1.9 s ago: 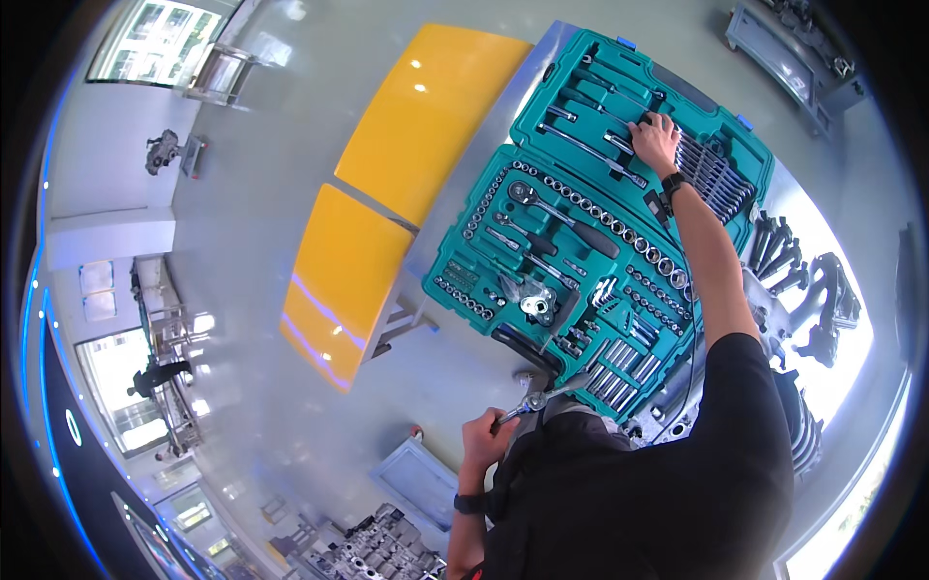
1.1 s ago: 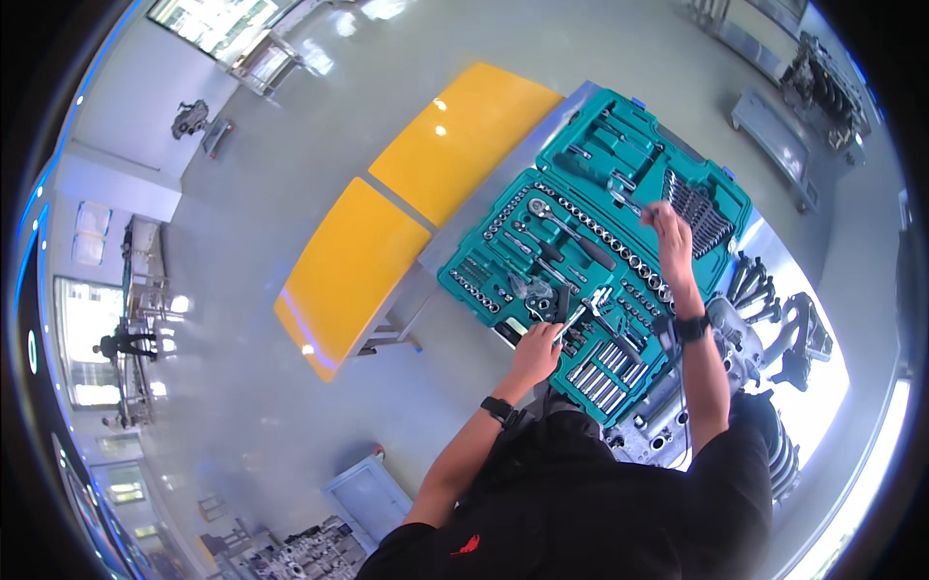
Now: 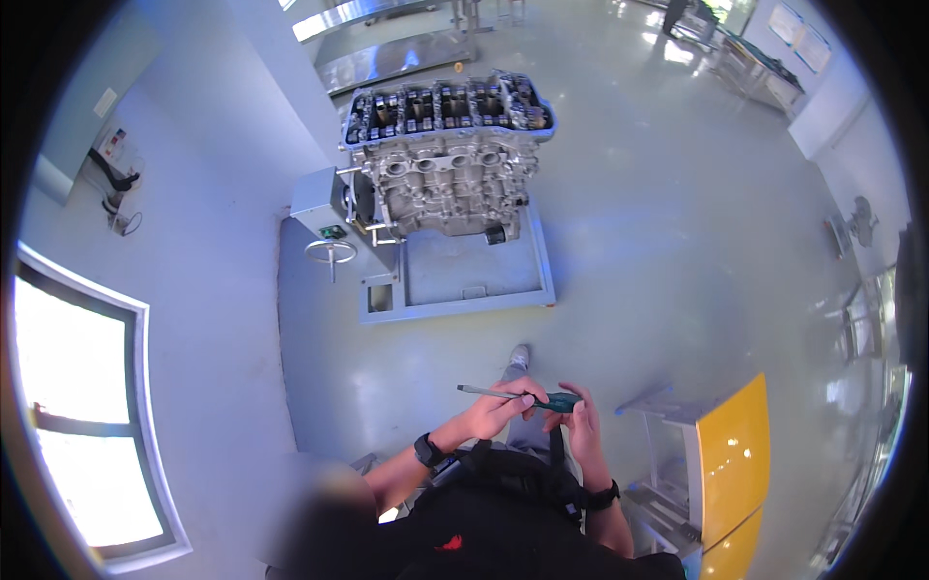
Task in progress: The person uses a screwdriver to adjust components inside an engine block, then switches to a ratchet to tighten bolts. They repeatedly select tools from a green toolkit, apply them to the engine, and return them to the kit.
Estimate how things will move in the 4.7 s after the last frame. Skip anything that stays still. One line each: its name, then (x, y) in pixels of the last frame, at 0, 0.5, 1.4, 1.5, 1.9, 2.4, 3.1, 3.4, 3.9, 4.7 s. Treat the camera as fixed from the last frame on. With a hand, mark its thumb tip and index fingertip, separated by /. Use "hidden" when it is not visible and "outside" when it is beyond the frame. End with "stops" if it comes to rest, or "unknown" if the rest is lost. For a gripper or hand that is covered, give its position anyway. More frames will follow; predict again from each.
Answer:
green-handled screwdriver: (534, 399) (504, 102) (410, 27) (411, 28) (406, 44) (404, 38) (413, 27) (403, 42) (408, 38) (411, 51)
left hand: (530, 397)/(543, 400) (413, 166)/(413, 160) (353, 82)/(351, 86) (350, 84)/(349, 86) (350, 91)/(350, 90) stops
right hand: (574, 402)/(561, 390) (534, 92)/(533, 96) (413, 31)/(417, 22) (413, 31)/(417, 23) (406, 48)/(407, 41) (406, 42)/(406, 34) (413, 31)/(417, 23) (405, 46)/(407, 39) (403, 38)/(413, 37) (408, 52)/(415, 49)

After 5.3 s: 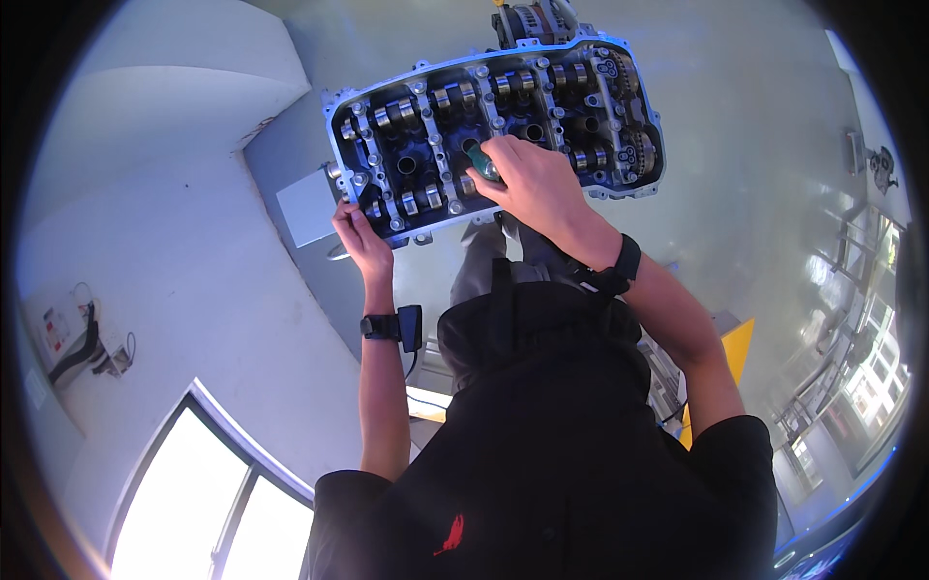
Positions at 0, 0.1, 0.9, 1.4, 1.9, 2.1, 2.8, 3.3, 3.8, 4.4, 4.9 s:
green-handled screwdriver: (480, 159) (481, 157) (480, 144) (477, 141) (472, 144) (477, 147) (474, 143) (476, 141) (477, 135) (482, 139) (481, 143)
right hand: (478, 176)/(493, 156) (476, 176)/(491, 154) (481, 158)/(490, 137) (480, 156)/(490, 137) (472, 160)/(492, 146) (479, 163)/(497, 149) (477, 158)/(496, 145) (476, 155)/(495, 144) (478, 151)/(496, 140) (474, 148)/(483, 131) (475, 154)/(483, 134)

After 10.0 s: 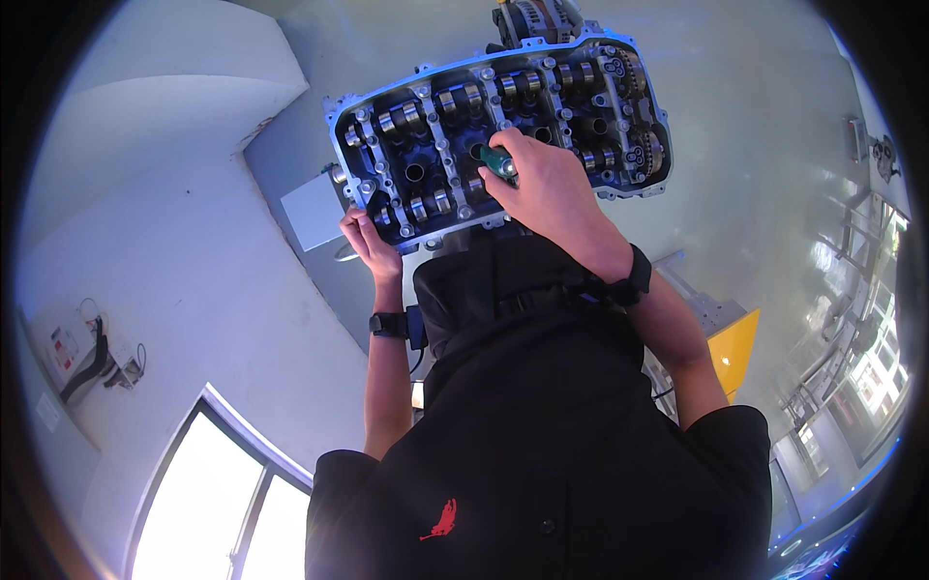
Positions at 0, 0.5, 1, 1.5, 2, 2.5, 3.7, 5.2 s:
green-handled screwdriver: (493, 159) (494, 158) (490, 160) (493, 158) (497, 159) (488, 164) (501, 153) (588, 222)
right hand: (488, 175)/(503, 152) (489, 173)/(503, 149) (485, 173)/(502, 151) (488, 175)/(503, 152) (491, 173)/(507, 153) (485, 176)/(496, 155) (507, 172)/(500, 160) (590, 243)/(598, 215)

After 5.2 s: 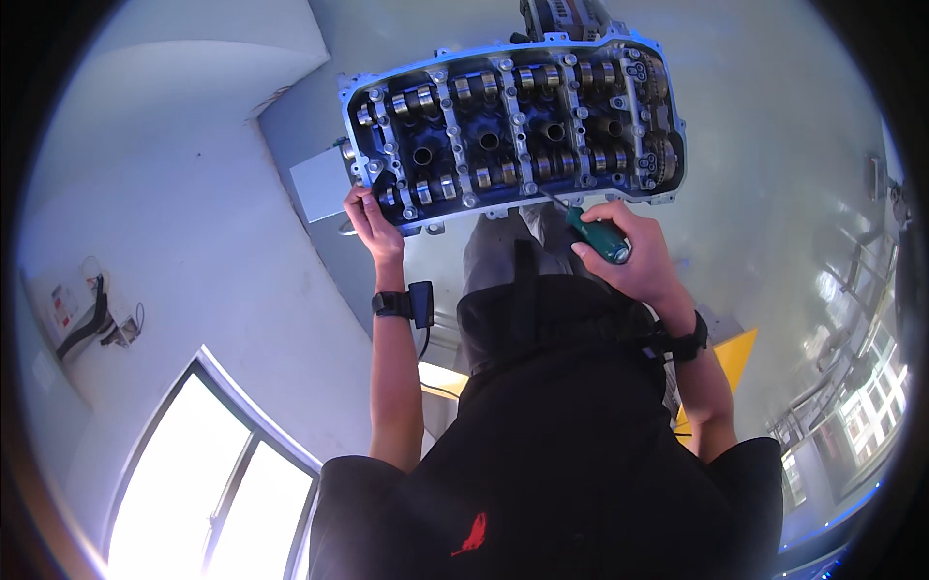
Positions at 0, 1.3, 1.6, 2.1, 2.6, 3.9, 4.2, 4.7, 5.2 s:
green-handled screwdriver: (585, 226) (661, 482) (644, 492) (661, 493) (657, 491) hidden hidden hidden hidden
black-handled socket driver: hidden hidden (648, 517) (653, 513) (654, 510) (594, 492) (565, 438) (510, 278) (485, 185)
left hand: (367, 200)/(370, 192) (664, 469)/(663, 466) (651, 487)/(651, 483) (668, 489)/(668, 488) (663, 488)/(664, 489) (556, 450)/(554, 448) (486, 409)/(485, 405) (412, 344)/(412, 339) (380, 268)/(380, 261)
right hand: (586, 247)/(595, 220) (658, 491)/(661, 489) (637, 501)/(637, 498) (645, 500)/(644, 499) (648, 496)/(646, 496) (612, 460)/(608, 454) (600, 419)/(598, 410) (538, 260)/(546, 253) (523, 182)/(522, 169)

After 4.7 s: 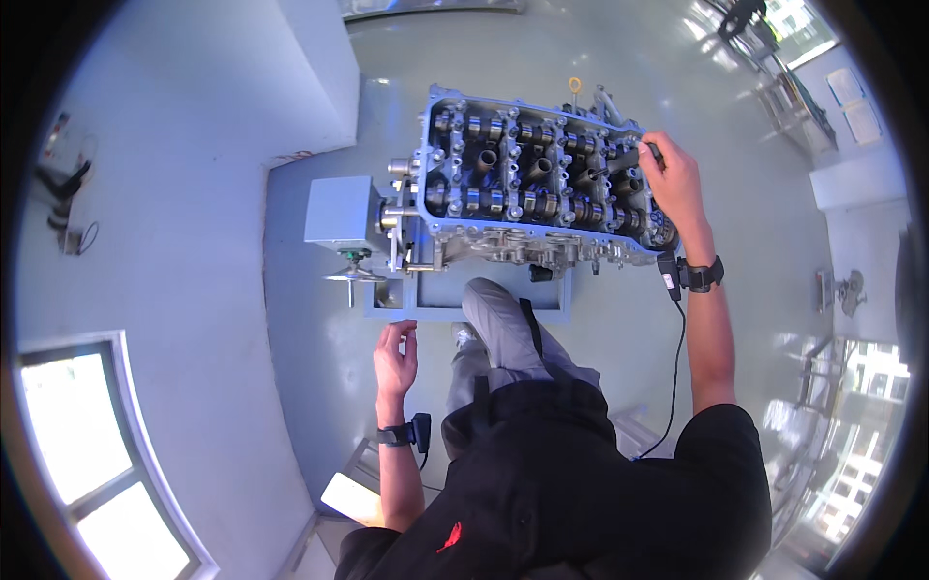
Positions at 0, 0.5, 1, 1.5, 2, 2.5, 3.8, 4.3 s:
black-handled socket driver: (615, 165) (592, 112) (616, 73) (614, 82) (644, 77) (707, 57) (633, 43) (568, 79)
left hand: (411, 334)/(414, 327) (428, 204)/(435, 193) (467, 120)/(473, 107) (439, 100)/(446, 87) (460, 112)/(467, 101) (487, 125)/(492, 114) (435, 112)/(437, 141) (415, 123)/(421, 151)
right hand: (641, 149)/(646, 145) (613, 128)/(615, 116) (623, 106)/(625, 100) (622, 112)/(628, 107) (630, 113)/(634, 109) (696, 74)/(704, 73) (605, 106)/(603, 89) (576, 124)/(582, 106)

